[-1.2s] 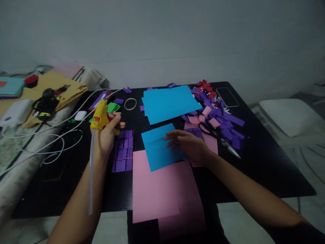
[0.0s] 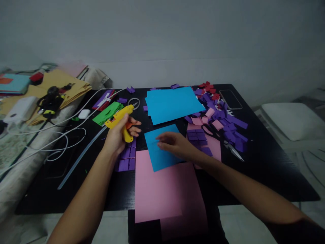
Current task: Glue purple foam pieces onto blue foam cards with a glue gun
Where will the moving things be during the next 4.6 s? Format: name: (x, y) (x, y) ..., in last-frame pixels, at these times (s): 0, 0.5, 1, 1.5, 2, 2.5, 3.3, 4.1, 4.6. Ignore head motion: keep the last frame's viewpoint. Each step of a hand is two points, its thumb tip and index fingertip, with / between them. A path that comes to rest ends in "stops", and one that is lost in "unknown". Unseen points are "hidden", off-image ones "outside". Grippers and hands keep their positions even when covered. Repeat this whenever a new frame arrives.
left hand: (130, 111)/(133, 121) (134, 114)/(138, 123) stops
right hand: (155, 145)/(155, 140) (145, 134)/(145, 135) (150, 127)/(149, 132) (151, 129)/(150, 131) (150, 131)/(150, 130) (152, 122)/(156, 134) (146, 134)/(153, 134) (147, 130)/(157, 136) (144, 135)/(150, 138)

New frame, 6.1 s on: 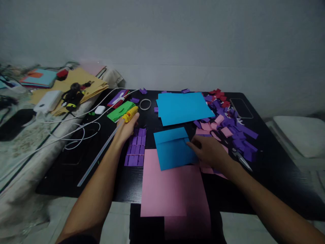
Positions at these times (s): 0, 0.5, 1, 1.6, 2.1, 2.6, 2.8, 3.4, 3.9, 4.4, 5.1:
yellow hot glue gun: (131, 114) (133, 115) (131, 116) (123, 115) (119, 113) (117, 111) (116, 111) (119, 111) (121, 111) (132, 116) (153, 129)
purple woven foam panel: (136, 147) (136, 147) (136, 147) (136, 147) (129, 152) (162, 137) (173, 139) (171, 139) (166, 149) (162, 149) (166, 150)
left hand: (139, 113)/(137, 122) (140, 115)/(137, 117) (139, 114)/(136, 120) (132, 113)/(131, 118) (128, 110)/(129, 115) unknown
right hand: (187, 142)/(192, 148) (203, 147)/(203, 149) (139, 157)/(143, 147) (138, 139)/(143, 135) (131, 142)/(136, 137) (165, 130)/(163, 126) (174, 129)/(172, 128) (171, 128)/(170, 126) (165, 142)/(168, 130) (158, 147)/(158, 133) (169, 147)/(170, 135)

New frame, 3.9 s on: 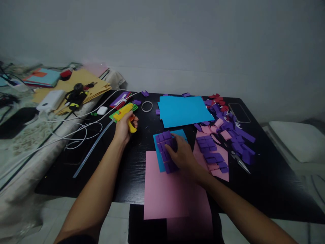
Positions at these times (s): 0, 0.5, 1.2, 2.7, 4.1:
yellow hot glue gun: (124, 113) (135, 117) (154, 130) stops
left hand: (133, 111)/(133, 115) (146, 118)/(144, 120) (161, 140)/(154, 135) (158, 136)/(155, 131) (156, 136)/(154, 132)
right hand: (166, 143)/(169, 132) (159, 149)/(160, 135) (170, 148)/(171, 137) (167, 154)/(168, 140) (171, 151)/(169, 142)

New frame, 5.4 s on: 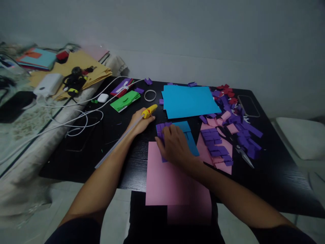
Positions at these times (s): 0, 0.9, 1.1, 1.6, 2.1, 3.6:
yellow hot glue gun: (149, 112) (147, 109) (147, 109) (147, 109) (148, 110) (141, 112)
purple woven foam panel: (162, 137) (165, 145) stops
left hand: (154, 118)/(150, 117) (153, 113)/(147, 115) (153, 113)/(148, 114) (153, 114)/(148, 114) (153, 114)/(148, 114) (148, 115)/(144, 119)
right hand: (158, 137)/(162, 134) (159, 133)/(162, 128) (160, 133)/(162, 127) (161, 132)/(162, 126) (161, 132)/(157, 124) (157, 132)/(160, 125)

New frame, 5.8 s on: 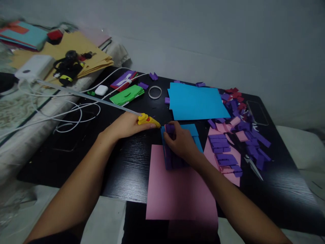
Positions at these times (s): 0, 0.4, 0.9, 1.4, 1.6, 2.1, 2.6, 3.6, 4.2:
yellow hot glue gun: (148, 121) (142, 115) (141, 110) (142, 110) (142, 110) (142, 111) (143, 111) (143, 112) (142, 119)
purple woven foam panel: (171, 152) (171, 152) (171, 152) (170, 152) (170, 152) (170, 154) (169, 154) (169, 154) (170, 143)
left hand: (155, 126)/(150, 124) (150, 119)/(140, 123) (147, 112)/(138, 117) (149, 114)/(138, 119) (149, 114)/(138, 119) (149, 114)/(138, 118) (149, 114)/(138, 119) (149, 114)/(138, 120) (148, 124)/(139, 127)
right hand: (164, 132)/(167, 125) (164, 132)/(166, 124) (164, 133)/(163, 123) (162, 136)/(163, 124) (162, 135)/(163, 124) (163, 135)/(159, 128) (163, 135)/(159, 129) (163, 135)/(160, 128) (170, 160)/(166, 151)

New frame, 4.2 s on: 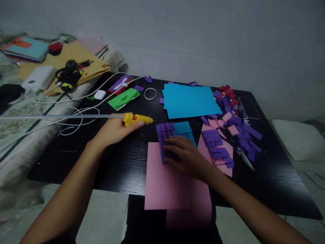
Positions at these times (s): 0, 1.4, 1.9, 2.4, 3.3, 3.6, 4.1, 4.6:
yellow hot glue gun: (137, 119) hidden (140, 144) (138, 148) (145, 157) stops

